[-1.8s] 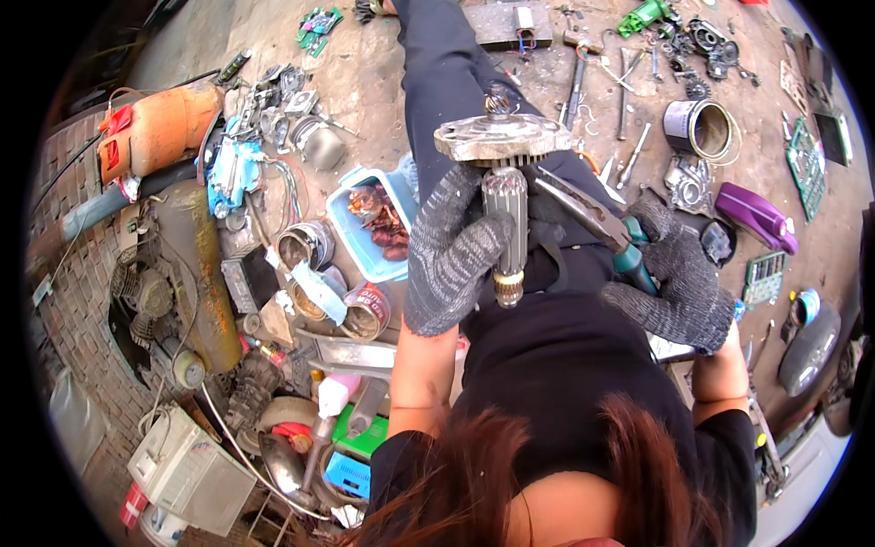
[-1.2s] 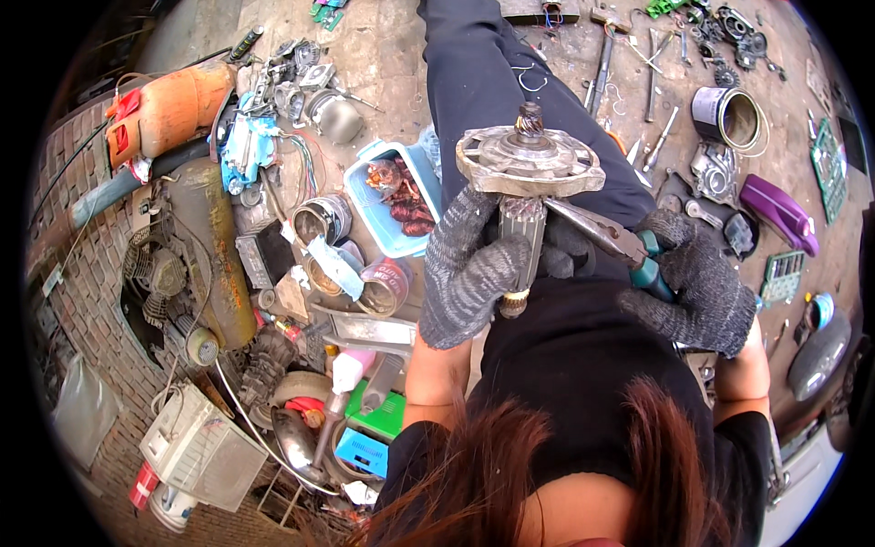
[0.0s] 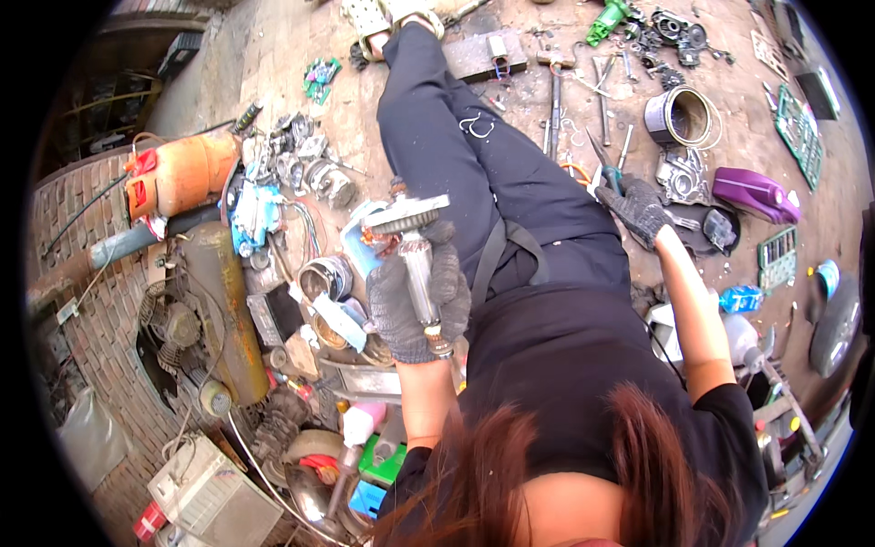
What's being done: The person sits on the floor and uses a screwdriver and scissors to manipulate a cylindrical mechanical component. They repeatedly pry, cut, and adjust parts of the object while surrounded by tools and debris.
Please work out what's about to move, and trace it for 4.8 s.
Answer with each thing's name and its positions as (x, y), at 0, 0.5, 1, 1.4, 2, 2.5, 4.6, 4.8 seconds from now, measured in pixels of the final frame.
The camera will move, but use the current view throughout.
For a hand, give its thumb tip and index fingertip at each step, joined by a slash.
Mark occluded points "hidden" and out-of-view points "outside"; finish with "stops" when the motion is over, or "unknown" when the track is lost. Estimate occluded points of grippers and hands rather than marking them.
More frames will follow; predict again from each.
motor armature with metal end plate: (414, 260) (388, 214) (303, 49) (302, 59) (294, 72) (301, 67) (412, 64) (455, 93)
teal-handled long-nose pliers: (608, 170) (612, 191) stops
left hand: (388, 255)/(429, 217) (360, 227)/(408, 178) (285, 53)/(321, 25) (287, 58)/(310, 39) (275, 74)/(297, 52) (284, 67)/(300, 53) (401, 59)/(428, 48) (460, 97)/(473, 92)
right hand: (599, 192)/(615, 196) (605, 200)/(615, 195) (469, 74)/(474, 66) (447, 86)/(462, 72) (418, 91)/(435, 73) (436, 78)/(459, 64) (587, 225)/(595, 228) (591, 222)/(600, 225)

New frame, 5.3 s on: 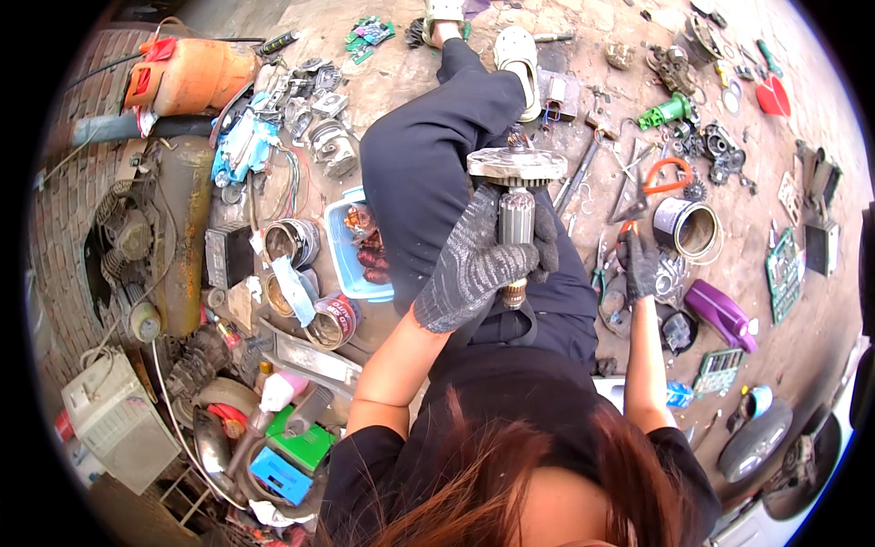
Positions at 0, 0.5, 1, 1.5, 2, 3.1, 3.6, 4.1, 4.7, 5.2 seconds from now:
motor armature with metal end plate: (517, 208) (472, 301) (443, 306) (419, 278) (400, 307) (401, 278) (400, 285) (396, 288) (394, 294) (398, 288)
orange-handled scissors: (645, 191) (660, 266) (569, 285) (533, 314) (528, 336) (504, 305) (504, 307) (487, 310) (476, 314) (476, 311)
left hand: (536, 257)/(539, 197) (495, 348)/(503, 310) (460, 342)/(461, 292) (428, 315)/(417, 264) (407, 329)/(410, 287) (423, 304)/(402, 272) (426, 304)/(401, 270) (425, 311)/(400, 272) (418, 312)/(401, 279) (418, 303)/(407, 279)
right hand: (629, 237)/(621, 242) (627, 246)/(633, 217) (568, 317)/(566, 259) (549, 381)/(552, 310) (541, 378)/(546, 338) (551, 353)/(534, 276) (547, 358)/(530, 274) (520, 355)/(512, 281) (494, 350)/(496, 289) (479, 347)/(497, 278)

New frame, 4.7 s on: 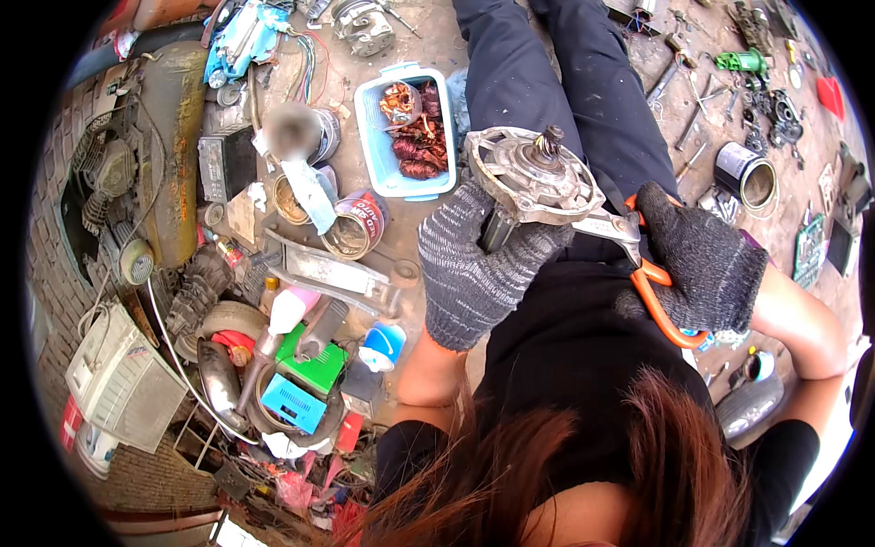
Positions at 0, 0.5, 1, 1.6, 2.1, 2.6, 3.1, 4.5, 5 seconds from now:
motor armature with metal end plate: (520, 198) (510, 189) (509, 186) (495, 169) (481, 160) (486, 166) (489, 182) (488, 188) (484, 178)
orange-handled scissors: (633, 239) (618, 232) (613, 230) (607, 224) (631, 232) (620, 232) (623, 235) (634, 233) (615, 228)
left hand: (557, 228)/(532, 176) (545, 213)/(522, 177) (544, 214)/(523, 176) (535, 192)/(516, 161) (538, 199)/(486, 145) (537, 202)/(486, 155) (540, 216)/(501, 166) (538, 222)/(506, 176) (527, 206)/(504, 173)
right hand: (638, 286)/(641, 208) (610, 278)/(630, 192) (606, 273)/(626, 195) (607, 267)/(616, 205) (640, 271)/(641, 204) (630, 266)/(640, 218) (633, 257)/(637, 222) (642, 253)/(654, 214) (623, 250)/(630, 211)

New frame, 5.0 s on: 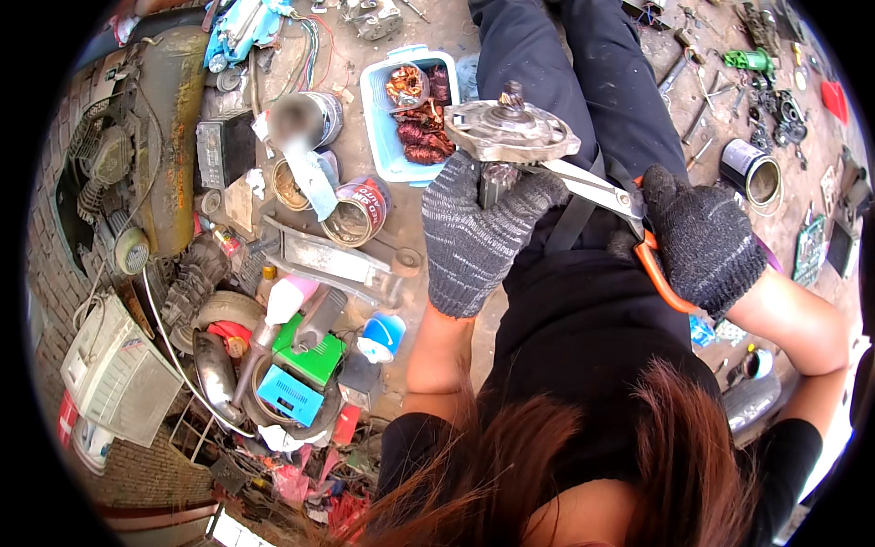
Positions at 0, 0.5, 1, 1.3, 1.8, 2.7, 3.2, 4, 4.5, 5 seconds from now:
motor armature with metal end plate: (506, 156) (493, 169) (494, 183) (498, 184) (507, 187) (497, 177) (498, 163) (514, 169) (499, 155) (481, 145)
orange-handled scissors: (636, 213) (665, 228) (654, 244) (651, 240) (639, 231) (626, 217) (643, 208) (627, 216) (614, 192) (615, 214)
left hand: (550, 185)/(526, 151) (565, 223)/(528, 164) (566, 240)/(525, 170) (564, 244)/(533, 183) (567, 227)/(536, 177) (557, 210)/(533, 170) (568, 208)/(539, 163) (568, 210)/(550, 167) (556, 187)/(531, 149) (551, 167)/(528, 152)
right hand: (643, 236)/(651, 197) (657, 256)/(663, 199) (662, 269)/(666, 214) (664, 267)/(663, 217) (651, 255)/(648, 204) (636, 235)/(630, 183) (654, 231)/(649, 179) (637, 240)/(638, 190) (625, 207)/(616, 156) (597, 247)/(605, 213)

